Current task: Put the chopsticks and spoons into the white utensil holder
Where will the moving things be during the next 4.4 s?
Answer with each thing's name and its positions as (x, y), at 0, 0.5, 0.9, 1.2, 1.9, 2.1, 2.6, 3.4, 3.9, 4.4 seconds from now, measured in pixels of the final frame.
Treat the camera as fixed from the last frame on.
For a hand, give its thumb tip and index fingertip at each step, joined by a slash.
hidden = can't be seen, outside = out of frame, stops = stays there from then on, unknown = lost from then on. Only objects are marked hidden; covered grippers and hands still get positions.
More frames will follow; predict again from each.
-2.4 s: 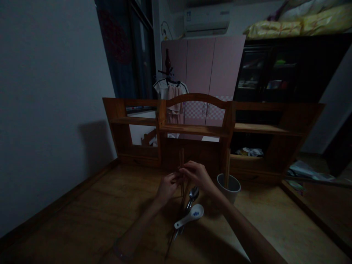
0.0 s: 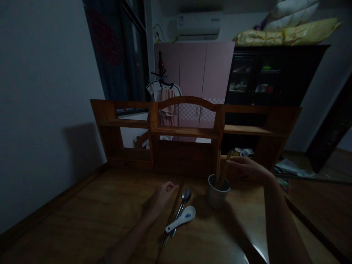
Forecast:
dark wooden chopsticks: (172, 213) (172, 212) (170, 200) (169, 176) (176, 174) (178, 177) stops
left hand: (177, 185)/(175, 190) (180, 196)/(176, 196) (171, 198)/(174, 190) (170, 179)/(169, 171) (177, 182)/(178, 173) (180, 184)/(182, 180) (182, 186)/(184, 184) stops
right hand: (230, 162)/(229, 167) (272, 141)/(267, 134) (209, 150)/(202, 150) (181, 164)/(182, 164) (175, 168)/(178, 170) (177, 167)/(180, 169) (179, 166)/(182, 169) stops

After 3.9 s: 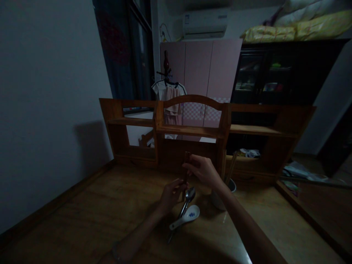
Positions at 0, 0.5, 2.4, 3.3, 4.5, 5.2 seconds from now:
dark wooden chopsticks: (185, 177) (186, 176) (240, 171) stops
left hand: (185, 184)/(188, 185) (185, 184)/(188, 184) (177, 181)/(179, 180) (179, 182)/(181, 182) stops
right hand: (184, 165)/(188, 169) (185, 164)/(188, 168) (245, 158)/(247, 159) (243, 166)/(240, 169) (240, 171)/(237, 172) (240, 166)/(236, 170)

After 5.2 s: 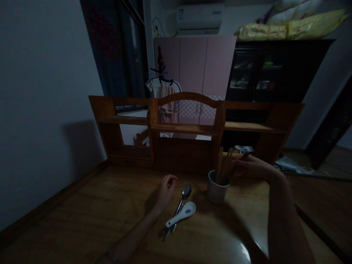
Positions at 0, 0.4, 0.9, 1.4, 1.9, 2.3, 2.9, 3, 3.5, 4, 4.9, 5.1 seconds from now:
metal spoon: (181, 202) (181, 202) (181, 202) (181, 202) (181, 202) (181, 202) (181, 202) (182, 204) (182, 203) (183, 201) (226, 157) (221, 162)
left hand: (175, 180)/(177, 180) (175, 180)/(177, 180) (175, 181)/(177, 181) (175, 181)/(177, 181) (176, 181)/(178, 181) (176, 182)/(178, 182) (186, 193)/(183, 189) (187, 197)/(183, 190) (186, 197)/(181, 192) (188, 194)/(181, 190) (184, 188)/(186, 192) (184, 187)/(185, 192)
right hand: (234, 162)/(230, 166) (233, 163)/(231, 168) (237, 160)/(239, 169) (230, 144)/(232, 140) (230, 149)/(228, 148) (230, 150)/(229, 148) (244, 136)/(240, 135) (245, 134)/(241, 131) (189, 183)/(185, 181) (189, 184)/(186, 184) (242, 139)/(234, 139) (228, 146)/(222, 147)

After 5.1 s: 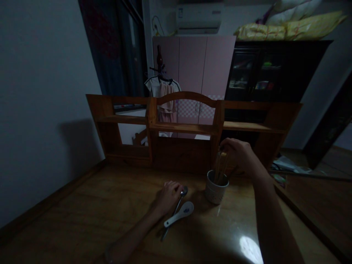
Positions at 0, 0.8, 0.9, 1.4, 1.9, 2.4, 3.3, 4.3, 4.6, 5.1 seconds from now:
metal spoon: (219, 161) (212, 173) (212, 173) stops
metal spoon: (175, 209) (175, 209) (175, 209) (175, 209) (176, 208) (174, 200) (168, 180) (214, 172) (231, 169) (222, 177)
left hand: (182, 186)/(183, 191) (181, 186)/(181, 191) (180, 186)/(181, 191) (180, 186)/(182, 191) (183, 189)/(180, 192) (180, 194)/(178, 196) (176, 180)/(174, 181) (169, 176)/(172, 175) stops
right hand: (227, 146)/(221, 147) (219, 161)/(211, 162) (219, 162)/(211, 163) (216, 163)/(208, 164) (217, 157)/(212, 158) (189, 170)/(189, 173) (177, 174)/(179, 173) unknown

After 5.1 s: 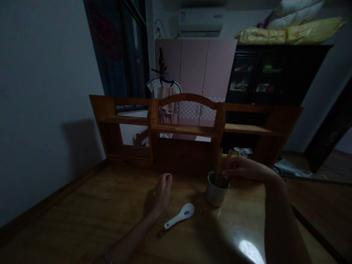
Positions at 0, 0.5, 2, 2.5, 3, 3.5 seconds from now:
metal spoon: (223, 180) (226, 185) hidden (229, 186) stops
white ceramic spoon: (181, 216) (181, 216) (186, 176) (201, 159) (218, 174) (217, 182)
left hand: (169, 178)/(172, 177) (169, 178)/(172, 177) (178, 183)/(182, 175) (178, 184)/(179, 172) (175, 182)/(178, 174) (175, 182)/(177, 175)
right hand: (225, 174)/(230, 177) (234, 184)/(237, 187) (179, 179)/(181, 182) (207, 154)/(205, 150) (218, 167)/(217, 165) (217, 179)/(216, 180)

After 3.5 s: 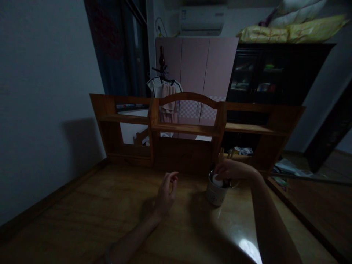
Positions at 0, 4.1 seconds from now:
white ceramic spoon: (218, 181) (205, 196)
left hand: (176, 181)/(178, 174) (177, 192)/(179, 196)

